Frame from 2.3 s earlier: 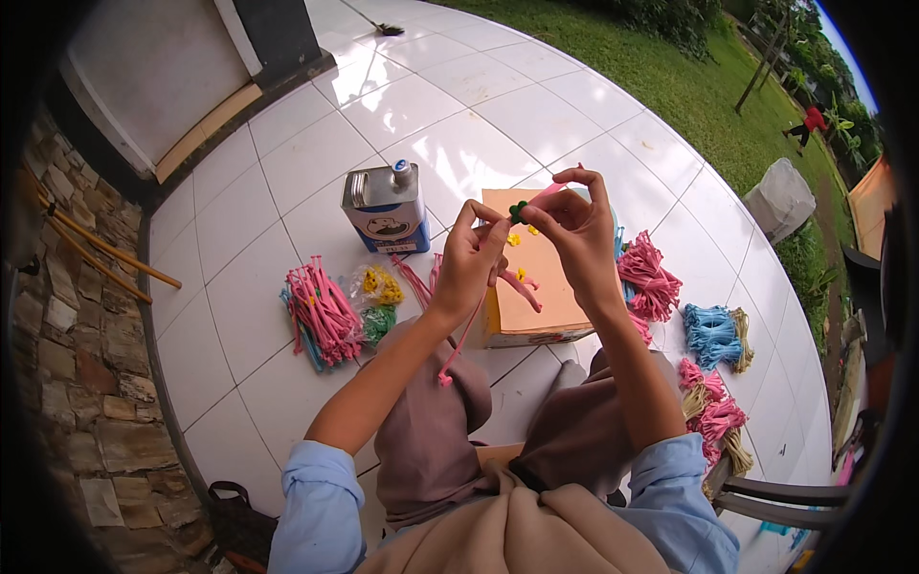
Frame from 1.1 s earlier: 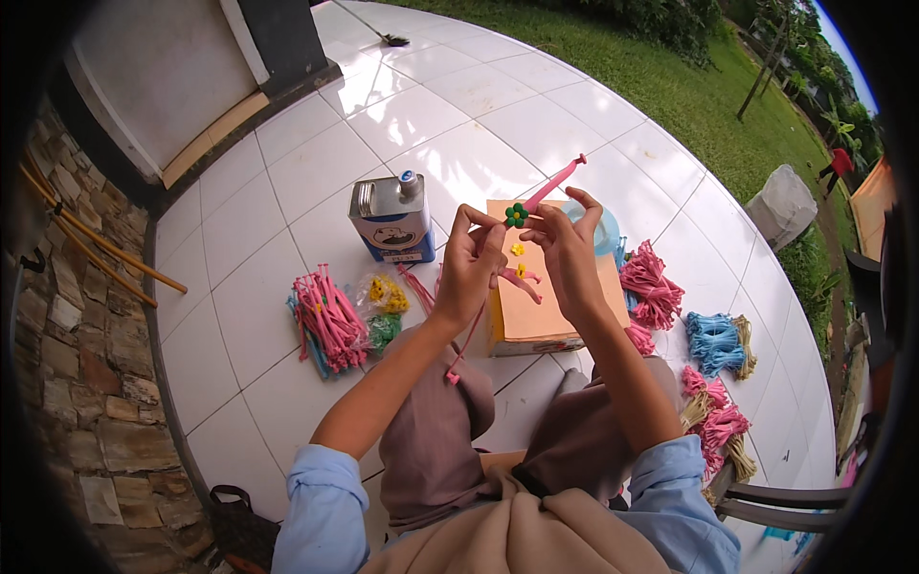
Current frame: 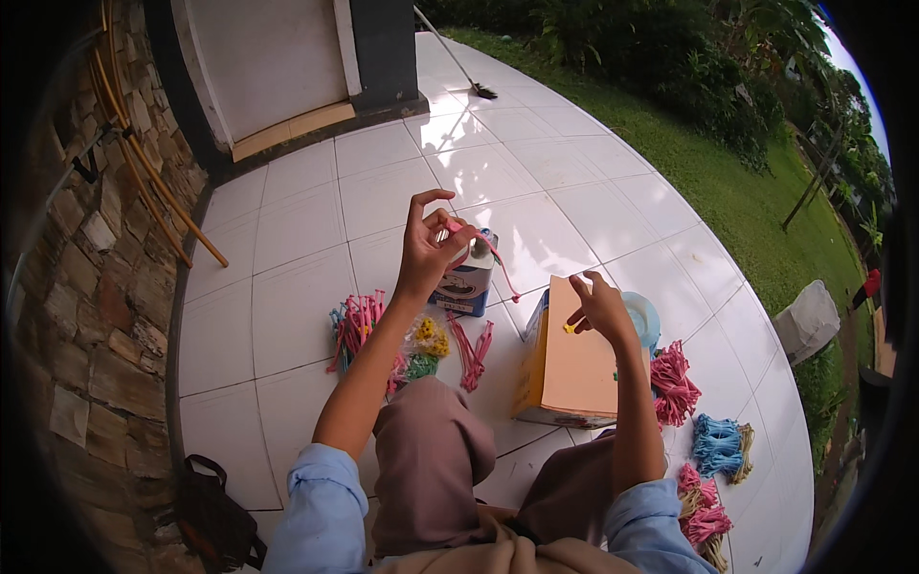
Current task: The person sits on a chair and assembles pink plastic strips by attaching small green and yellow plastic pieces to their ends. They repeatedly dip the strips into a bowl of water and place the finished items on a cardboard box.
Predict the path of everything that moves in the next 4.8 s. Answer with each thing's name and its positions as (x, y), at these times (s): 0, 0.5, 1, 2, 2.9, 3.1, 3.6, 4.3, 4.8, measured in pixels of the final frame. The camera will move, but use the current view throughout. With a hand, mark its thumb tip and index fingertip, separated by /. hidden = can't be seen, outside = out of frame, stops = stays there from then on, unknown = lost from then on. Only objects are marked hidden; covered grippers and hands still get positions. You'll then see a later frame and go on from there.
pair of pink plastic straps: (471, 238) (377, 333) (371, 333) hidden hidden hidden hidden hidden hidden
pair of pink plastic straps: (481, 350) (481, 350) (479, 343) (538, 300) (593, 324) (578, 320) (528, 320) (583, 322) (525, 305)
left hand: (473, 232)/(451, 195) (365, 329)/(350, 317) (464, 336)/(465, 326) (514, 314)/(520, 292) (559, 340)/(558, 325) (555, 324)/(556, 314) (529, 277)/(541, 280) (571, 323)/(572, 344) (533, 300)/(518, 312)
right hand: (567, 275)/(589, 267) (375, 339)/(387, 303) (491, 346)/(495, 340) (548, 281)/(556, 240) (671, 294)/(690, 258) (624, 307)/(652, 268) (611, 344)/(627, 299) (648, 297)/(693, 263) (668, 319)/(676, 316)

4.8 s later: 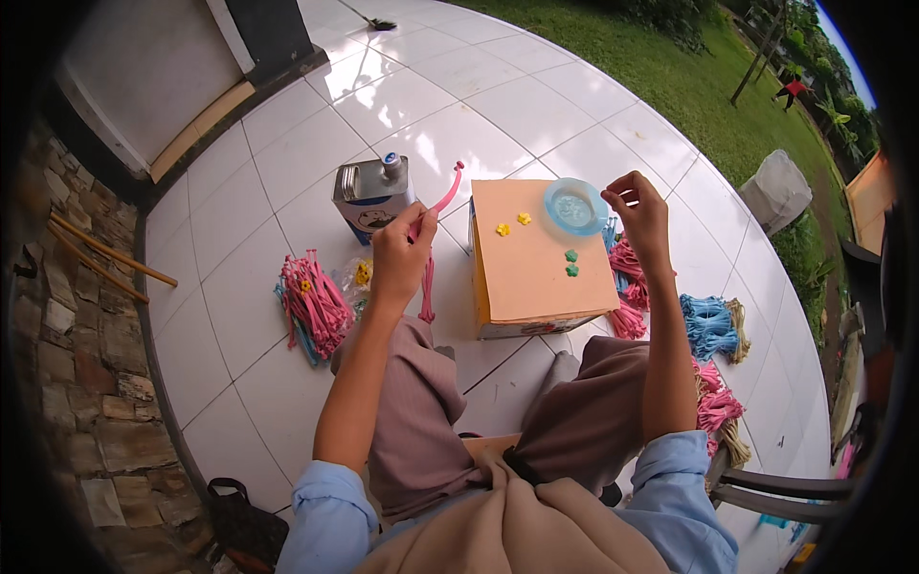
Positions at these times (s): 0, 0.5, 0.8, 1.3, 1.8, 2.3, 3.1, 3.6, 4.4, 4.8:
pair of pink plastic straps: (427, 218) (438, 220) (455, 224) (459, 229) (478, 230) (484, 225) (506, 207) (507, 212) (507, 213) (429, 205)
green plastic flower: (572, 270) (572, 270) (572, 270) (572, 270) (561, 260) (524, 220) (518, 192) (521, 197) (513, 203) (403, 119)
left hand: (433, 209)/(423, 227) (451, 208)/(444, 229) (464, 213)/(458, 236) (469, 223)/(466, 244) (497, 221)/(493, 238) (520, 224)/(514, 223) (501, 204)/(519, 222) (508, 211)/(521, 231) (498, 215)/(508, 234) (408, 134)/(395, 133)
right hand: (604, 195)/(612, 189) (532, 285)/(533, 283) (520, 248)/(520, 239) (547, 252)/(546, 227) (564, 260)/(564, 251) (535, 223)/(535, 215) (523, 196)/(528, 190) (521, 198)/(530, 192) (527, 183)/(543, 136) (466, 252)/(472, 192)

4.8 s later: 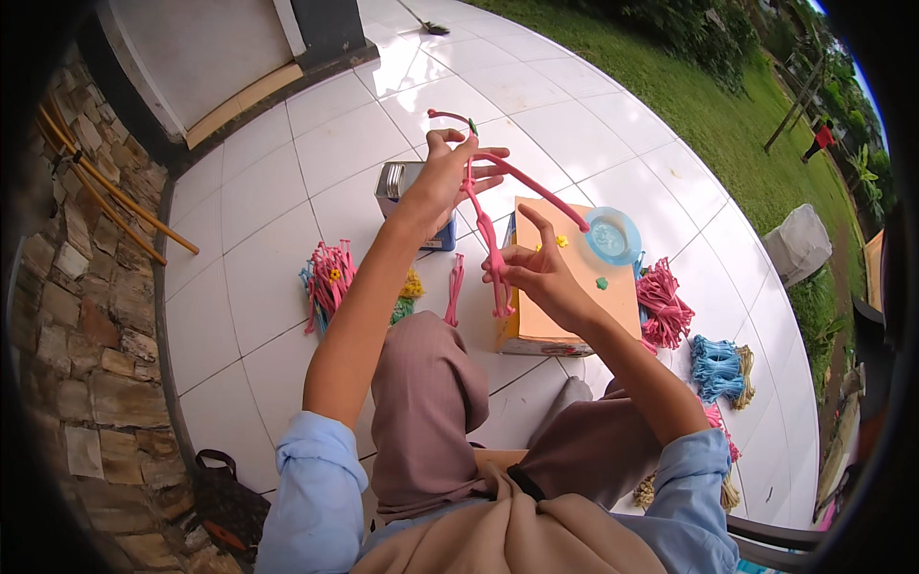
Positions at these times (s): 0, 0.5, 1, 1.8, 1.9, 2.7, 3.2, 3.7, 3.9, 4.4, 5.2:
pair of pink plastic straps: (482, 215) (503, 252) (508, 247) (464, 232) (467, 238) (463, 249) (472, 237) (475, 233) (479, 234) stops
green plastic flower: (472, 128) (462, 330) hidden hidden hidden hidden hidden hidden hidden hidden hidden
yellow plastic flower: (541, 250) (541, 250) (541, 250) (541, 250) (541, 250) (541, 250) (548, 225) (524, 201) (514, 207) (515, 205) (508, 210)
left hand: (474, 143)/(460, 140) (499, 259)/(497, 238) (502, 253)/(497, 240) (464, 209)/(480, 211) (468, 213)/(484, 219) (483, 237)/(493, 231) (487, 231)/(465, 239) (502, 222)/(472, 245) (506, 224)/(477, 250) stops
right hand: (511, 266)/(523, 209) (575, 227)/(570, 195) (578, 215)/(587, 179) (574, 239)/(581, 209) (586, 220)/(598, 187) (545, 261)/(548, 242) (550, 227)/(554, 206) (537, 200)/(551, 176) (529, 203)/(551, 180) (526, 203)/(558, 183) (511, 200)/(549, 174)

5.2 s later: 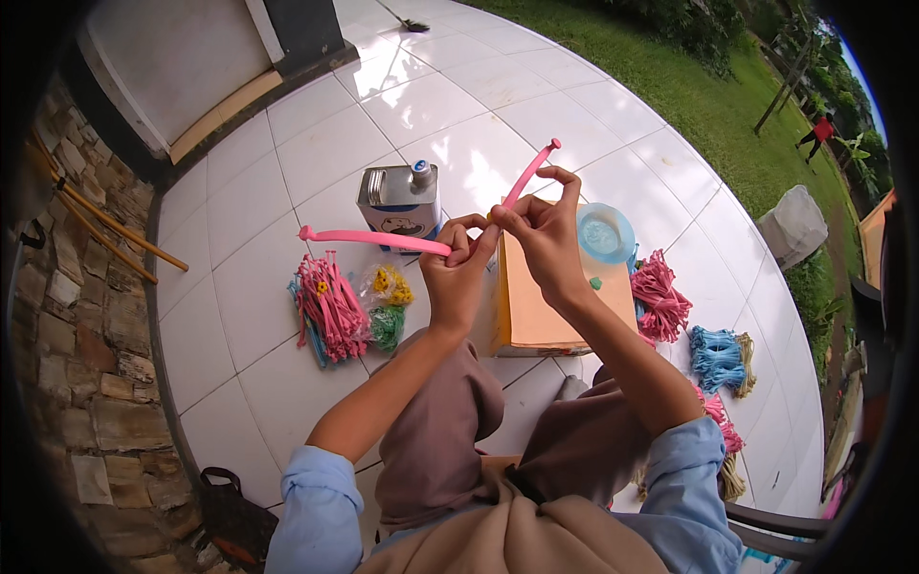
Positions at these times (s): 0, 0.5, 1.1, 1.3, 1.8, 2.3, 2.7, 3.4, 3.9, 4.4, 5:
pair of pink plastic straps: (471, 244) (507, 223) (360, 237) (335, 288) (337, 302) (337, 302) hidden hidden hidden hidden hidden
pair of pink plastic straps: hidden hidden (423, 297) (423, 297) (421, 274) (446, 270) (450, 205) (576, 185) (496, 246) (496, 236) (475, 243)
yellow plastic flower: (492, 217) (546, 195) (357, 232) (323, 287) (335, 291) (335, 291) hidden hidden hidden hidden hidden
left hand: (495, 227)/(457, 265) (510, 239)/(477, 209) (326, 185)/(305, 181) (331, 276)/(310, 259) (414, 293)/(412, 279) (452, 291)/(450, 286) (412, 187)/(417, 188) (518, 173)/(543, 178) (486, 247)/(483, 213) (464, 232)/(453, 227) (480, 201)/(507, 206)
right hand: (495, 207)/(535, 175) (560, 179)/(571, 181) (358, 259)/(359, 234) (342, 294)/(342, 271) (449, 285)/(449, 278) (450, 298)/(456, 290) (513, 188)/(520, 188) (587, 186)/(571, 178) (528, 250)/(518, 233) (579, 218)/(584, 202) (627, 188)/(650, 168)

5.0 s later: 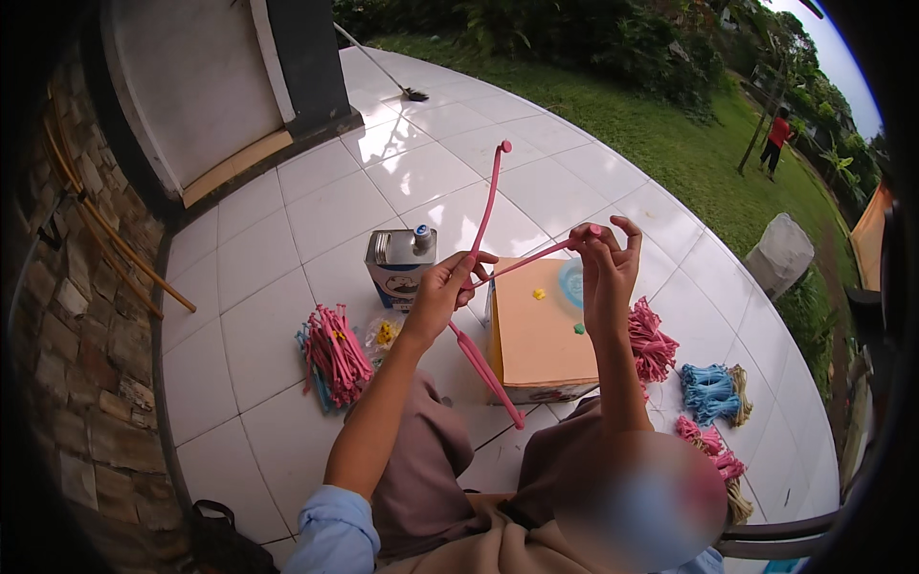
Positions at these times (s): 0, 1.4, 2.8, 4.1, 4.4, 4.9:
pair of pink plastic straps: (467, 284) (475, 290) (501, 290) (507, 291) (507, 291) (527, 282)
green plastic flower: (579, 329) (579, 329) (543, 270) (520, 261) (522, 259) (533, 269)
left hand: (471, 256)/(494, 260) (480, 269)/(495, 274) (513, 274)/(524, 285) (514, 274)/(527, 289) (516, 274)/(529, 287) (524, 282)/(532, 298)
right hand: (590, 237)/(610, 218) (585, 283)/(589, 282) (547, 270)/(551, 267) (522, 261)/(534, 260) (524, 260)/(543, 246) (530, 263)/(567, 224)

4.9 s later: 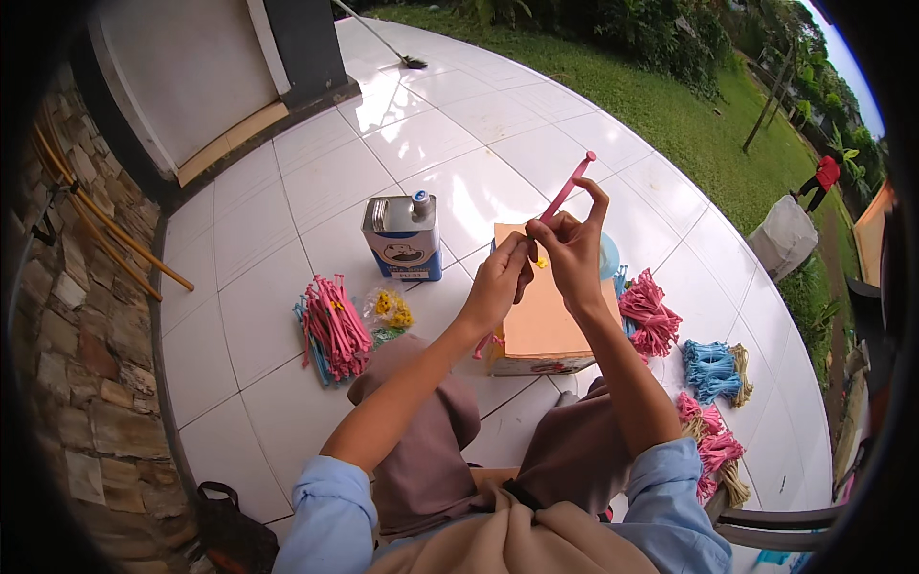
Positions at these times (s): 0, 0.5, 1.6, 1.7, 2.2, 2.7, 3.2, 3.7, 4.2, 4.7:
pair of pink plastic straps: (528, 241) (484, 233) (460, 234) (451, 224) (452, 214) (471, 221) (465, 219) (491, 227) stops
green plastic flower: (534, 228) (467, 165) hidden hidden (453, 256) hidden hidden hidden hidden hidden
yellow plastic flower: (543, 263) (543, 263) (543, 263) (540, 253) (539, 228) (621, 142) (576, 158) (571, 170) (527, 205) (518, 207)
left hand: (525, 242)/(533, 259) (483, 189)/(491, 179) (456, 222)/(458, 220) (450, 218)/(451, 220) (469, 208)/(462, 207) (488, 214)/(460, 223) (494, 212)/(459, 225) (516, 222)/(475, 232) (521, 223)/(482, 236) (519, 226)/(502, 235)
right hand: (531, 222)/(570, 182) (520, 245)/(521, 217) (550, 246)/(546, 237) (545, 256)/(541, 248) (543, 236)/(540, 226) (616, 165)/(623, 150) (578, 187)/(584, 177) (569, 188)/(572, 185) (538, 211)/(540, 204) (534, 214)/(537, 209)

